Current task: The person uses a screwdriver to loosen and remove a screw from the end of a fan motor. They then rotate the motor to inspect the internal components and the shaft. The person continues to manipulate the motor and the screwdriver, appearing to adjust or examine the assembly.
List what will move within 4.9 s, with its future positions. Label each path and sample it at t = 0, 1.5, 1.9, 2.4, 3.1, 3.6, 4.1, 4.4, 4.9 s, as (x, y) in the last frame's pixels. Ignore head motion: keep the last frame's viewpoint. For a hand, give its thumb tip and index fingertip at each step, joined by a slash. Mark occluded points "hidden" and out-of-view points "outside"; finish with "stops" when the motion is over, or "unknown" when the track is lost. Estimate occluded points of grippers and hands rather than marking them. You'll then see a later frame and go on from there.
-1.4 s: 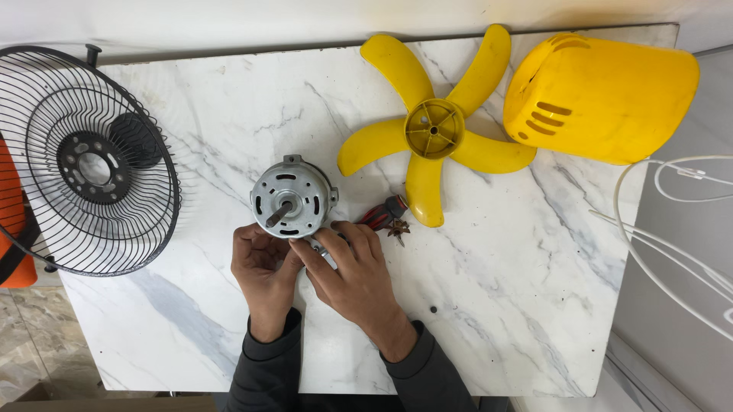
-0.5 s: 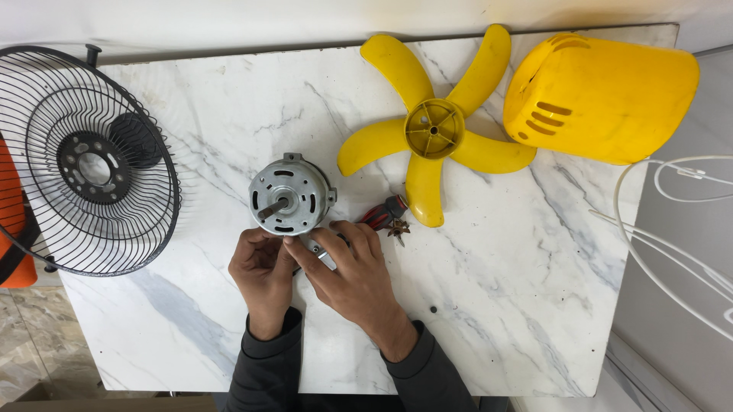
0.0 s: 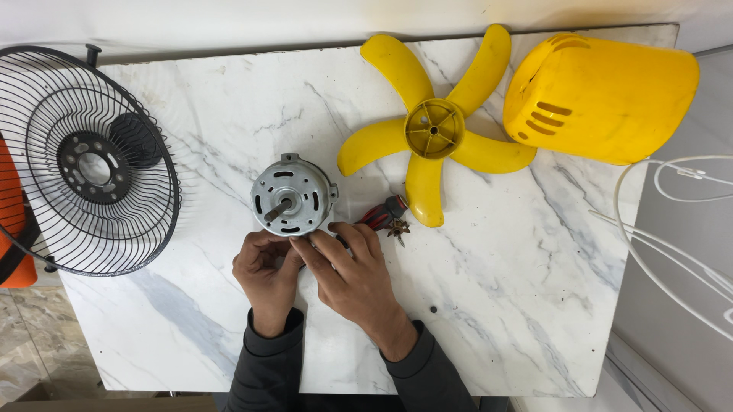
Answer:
left hand: (302, 241)/(286, 238) (293, 240)/(285, 237) (281, 239)/(282, 236) (282, 237)/(285, 237) stops
right hand: (315, 257)/(298, 237) (307, 256)/(303, 234) (305, 258)/(301, 238) (308, 257)/(303, 234) (304, 260)/(300, 236) stops

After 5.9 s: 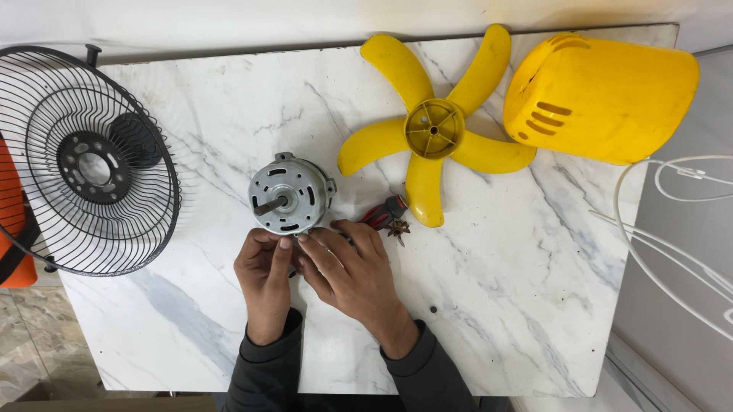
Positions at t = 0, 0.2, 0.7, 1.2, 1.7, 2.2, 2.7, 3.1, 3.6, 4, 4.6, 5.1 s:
right hand: (301, 259)/(304, 235) (301, 260)/(308, 250) (299, 261)/(303, 237) (298, 259)/(305, 245) (301, 261)/(301, 236) (303, 258)/(308, 242) (306, 258)/(303, 237) (306, 259)/(302, 237) (304, 257)/(307, 240) (307, 257)/(305, 235) stops

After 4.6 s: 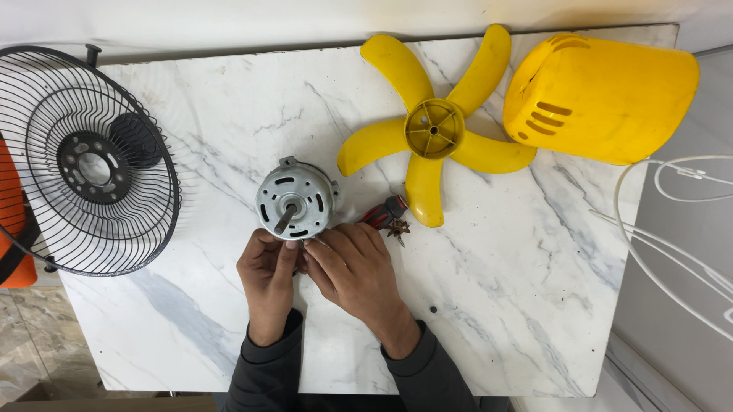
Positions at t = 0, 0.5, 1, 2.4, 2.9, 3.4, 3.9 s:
left hand: (292, 239)/(291, 240) (295, 239)/(292, 237) (293, 238)/(283, 239) (308, 244)/(288, 237) (307, 241)/(285, 234) (308, 231)/(279, 232) (306, 237)/(283, 230)

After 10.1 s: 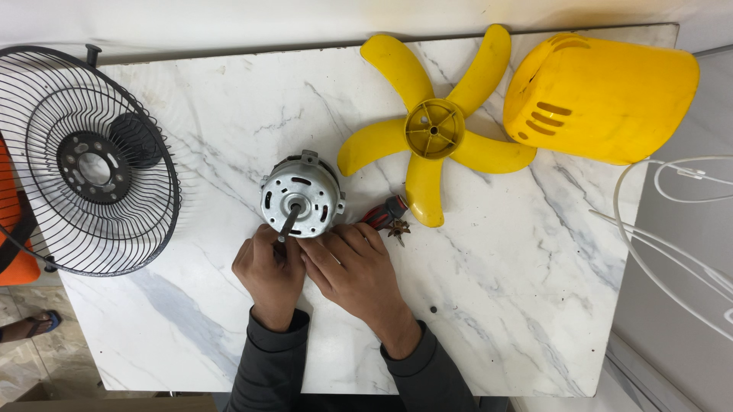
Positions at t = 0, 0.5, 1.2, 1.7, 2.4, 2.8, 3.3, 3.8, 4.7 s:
left hand: (291, 227)/(280, 232) (289, 229)/(282, 228) (293, 228)/(283, 236) (294, 231)/(286, 239) (294, 230)/(290, 239) (318, 222)/(239, 206) (323, 212)/(262, 176) (316, 217)/(263, 183) (311, 219)/(260, 185)
right hand: (306, 255)/(301, 231) (308, 253)/(303, 232) (306, 254)/(301, 230) (309, 253)/(305, 232) (309, 252)/(308, 233) (312, 252)/(316, 236) (327, 240)/(326, 226) (322, 244)/(319, 227) (320, 248)/(324, 232)

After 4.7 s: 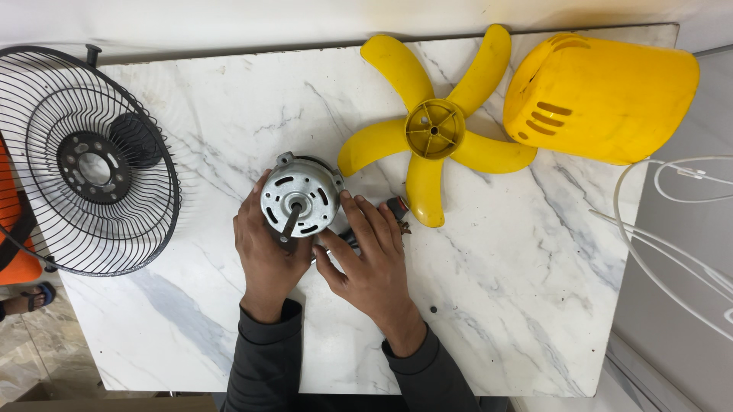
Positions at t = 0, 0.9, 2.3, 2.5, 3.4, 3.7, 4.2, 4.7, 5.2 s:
left hand: (312, 218)/(261, 184) (305, 219)/(260, 183) (317, 256)/(317, 244) (315, 248)/(309, 236) (284, 226)/(279, 220) (281, 231)/(282, 225) (270, 249)/(275, 247) (229, 252)/(235, 248) (248, 243)/(253, 241)
right hand: (321, 247)/(325, 231) (345, 234)/(341, 230) (338, 242)/(335, 231) (326, 245)/(317, 236) (319, 237)/(307, 229) (310, 245)/(302, 235) (318, 237)/(305, 237) (310, 248)/(291, 243) (322, 239)/(314, 228)

